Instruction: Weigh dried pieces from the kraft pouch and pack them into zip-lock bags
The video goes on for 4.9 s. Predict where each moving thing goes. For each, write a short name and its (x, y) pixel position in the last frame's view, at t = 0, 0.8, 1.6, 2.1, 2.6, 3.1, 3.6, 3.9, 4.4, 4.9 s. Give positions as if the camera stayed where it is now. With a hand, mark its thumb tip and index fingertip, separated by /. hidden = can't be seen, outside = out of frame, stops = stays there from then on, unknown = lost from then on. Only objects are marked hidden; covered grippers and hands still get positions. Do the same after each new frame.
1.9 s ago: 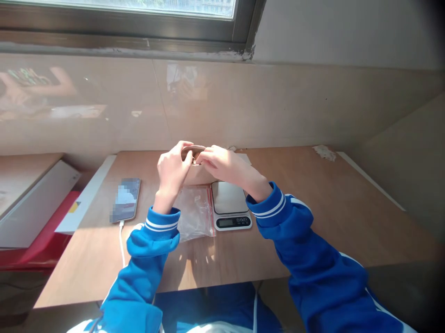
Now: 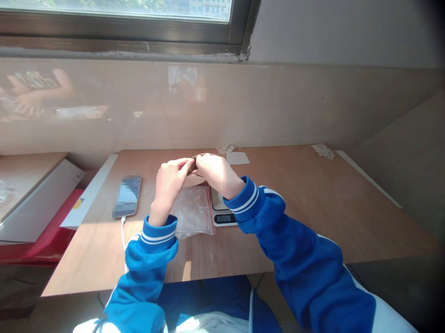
kraft paper pouch: (194, 175) (204, 174) (204, 172) (205, 175) (202, 172) (202, 169) (198, 174) (197, 173) (200, 169) (192, 167)
round pale dried slice with dark rim: hidden hidden hidden hidden (217, 168) (226, 190) stops
left hand: (192, 161)/(196, 162) (200, 162)/(204, 159) (199, 163)/(203, 161) (203, 165)/(207, 163) (198, 159)/(202, 158) (196, 157)/(198, 157) (196, 161)/(200, 160) (193, 160)/(196, 158) (189, 184)/(197, 179) (213, 199)/(212, 191)
right hand: (197, 168)/(198, 167) (200, 176)/(197, 169) (197, 177)/(194, 174) (198, 179)/(196, 177) (220, 175)/(218, 161) (235, 180)/(230, 172) unknown

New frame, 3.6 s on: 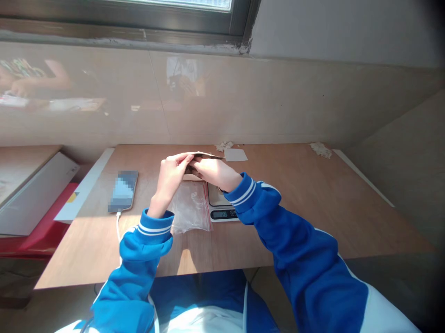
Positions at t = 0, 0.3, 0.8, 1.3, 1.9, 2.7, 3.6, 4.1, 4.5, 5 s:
kraft paper pouch: (194, 169) (193, 168) (197, 164) (189, 162) (191, 160) (194, 149) stops
round pale dried slice with dark rim: (223, 186) (223, 186) (223, 186) (223, 186) (250, 241) (246, 241) (244, 239) (246, 240) (268, 217) (226, 189)
tan dried pieces: hidden hidden hidden hidden (198, 151) hidden (264, 203) (260, 201) (294, 213) (251, 196)
left hand: (193, 156)/(197, 155) (190, 155)/(193, 153) (184, 179)/(193, 174) (209, 194)/(209, 187) (248, 252)/(252, 238) (241, 250)/(249, 234) (241, 249)/(245, 233) (246, 248)/(246, 233) (264, 222)/(263, 213) (223, 190)/(217, 178)

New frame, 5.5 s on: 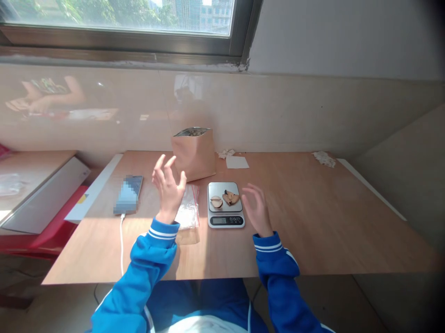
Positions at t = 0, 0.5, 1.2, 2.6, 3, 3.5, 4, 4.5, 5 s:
kraft paper pouch: (194, 154) (194, 154) (192, 165) (200, 184) (200, 183) (196, 170) (200, 161) (198, 157) (198, 157)
bunch of pale dried slices: hidden hidden hidden hidden (202, 192) (247, 195) (257, 205) (256, 204) (237, 191)
left hand: (182, 172)/(176, 157) (195, 178)/(200, 169) (188, 151)/(181, 146) (188, 184)/(195, 175) (189, 183)/(197, 174) (180, 162)/(182, 157) (189, 150)/(191, 143) (225, 206)/(226, 198) (213, 197)/(212, 195)
right hand: (244, 196)/(243, 190) (272, 183)/(264, 174) (196, 160)/(192, 161) (202, 195)/(194, 192) (208, 194)/(199, 191) (249, 200)/(251, 195) (262, 205)/(260, 205) (262, 205)/(259, 204) (238, 193)/(236, 188)

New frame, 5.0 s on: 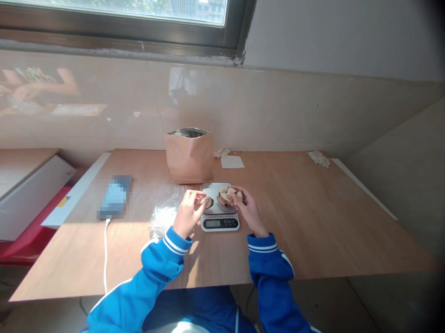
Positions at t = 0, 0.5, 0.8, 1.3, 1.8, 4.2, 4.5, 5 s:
kraft paper pouch: (190, 157) (190, 157) (190, 157) (190, 157) (190, 157) (190, 157) (186, 158) (193, 182)
round pale dried slice with dark rim: (208, 203) (195, 212) (194, 215) (196, 243) (211, 244) (253, 211) stops
bunch of pale dried slices: (232, 193) (213, 192) stops
pale wedge-shaped dried slice: (247, 214) (239, 208) (234, 205) (214, 205) (217, 207) stops
left hand: (206, 200)/(205, 198) (194, 210)/(192, 207) (191, 213)/(191, 209) (194, 237)/(198, 235) (212, 246)/(211, 242) (150, 118)/(136, 93) (176, 137)/(172, 140) (177, 176)/(176, 176)
right hand: (232, 195)/(230, 189) (220, 189)/(221, 185) (230, 202)/(231, 198) (216, 208)/(209, 206) (218, 241)/(212, 232) (281, 143)/(250, 118) (191, 150)/(185, 139) (202, 202)/(201, 208)

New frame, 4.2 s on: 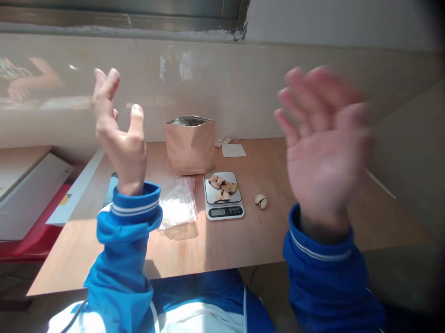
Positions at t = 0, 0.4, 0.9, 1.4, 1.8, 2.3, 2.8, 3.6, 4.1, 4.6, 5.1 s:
kraft paper pouch: (191, 146) (187, 148) (196, 173) (193, 173) (191, 173) (197, 172) (197, 172) (195, 169) (193, 165) (189, 149) (187, 145)
pale wedge-shaped dried slice: (221, 196) (221, 196) (221, 196) (221, 196) (221, 196) (221, 196) (231, 194) (256, 187) stops
dark dried piece: hidden hidden hidden hidden hidden (243, 210) (252, 210) (217, 195) (221, 197) stops
left hand: (145, 105)/(127, 76) (174, 126)/(171, 130) (180, 167)/(178, 168) (181, 176)/(181, 175) (179, 173)/(178, 172) (177, 172)/(177, 172) (177, 172)/(176, 172) (177, 167)/(176, 168) (176, 162)/(175, 164) (166, 132)/(167, 138) (166, 159)/(163, 158)
right hand: (300, 122)/(262, 96) (192, 140)/(185, 128) (207, 193)/(206, 199) unknown

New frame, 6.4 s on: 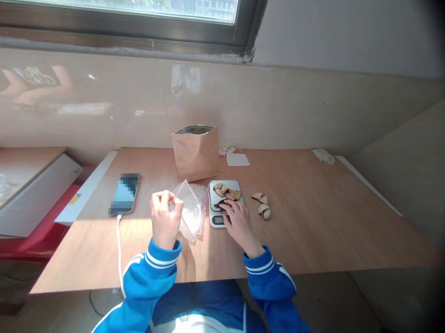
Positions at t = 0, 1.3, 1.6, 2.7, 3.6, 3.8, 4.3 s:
clear zip-lock bag: (188, 208) (200, 202) (200, 203) (201, 197) (211, 212) (210, 215) (209, 216)
tan dried pieces: (233, 194) (225, 188) (199, 198) (204, 198) (215, 212) (215, 217) (211, 213)
bunch of pale dried slices: (220, 190) hidden (197, 196) (200, 194) (206, 208) (203, 212) (201, 211)
dark dried piece: (222, 203) hidden hidden hidden (226, 215) (221, 222) (215, 222)
left hand: (177, 199)/(176, 205) (186, 191)/(190, 192) (187, 190)/(191, 191) unknown
right hand: (227, 213)/(220, 206) (220, 185)/(218, 181) (221, 185)/(214, 179) (218, 199)/(213, 193) (237, 193)/(234, 198) (238, 199)/(234, 204) (241, 214)/(237, 212)

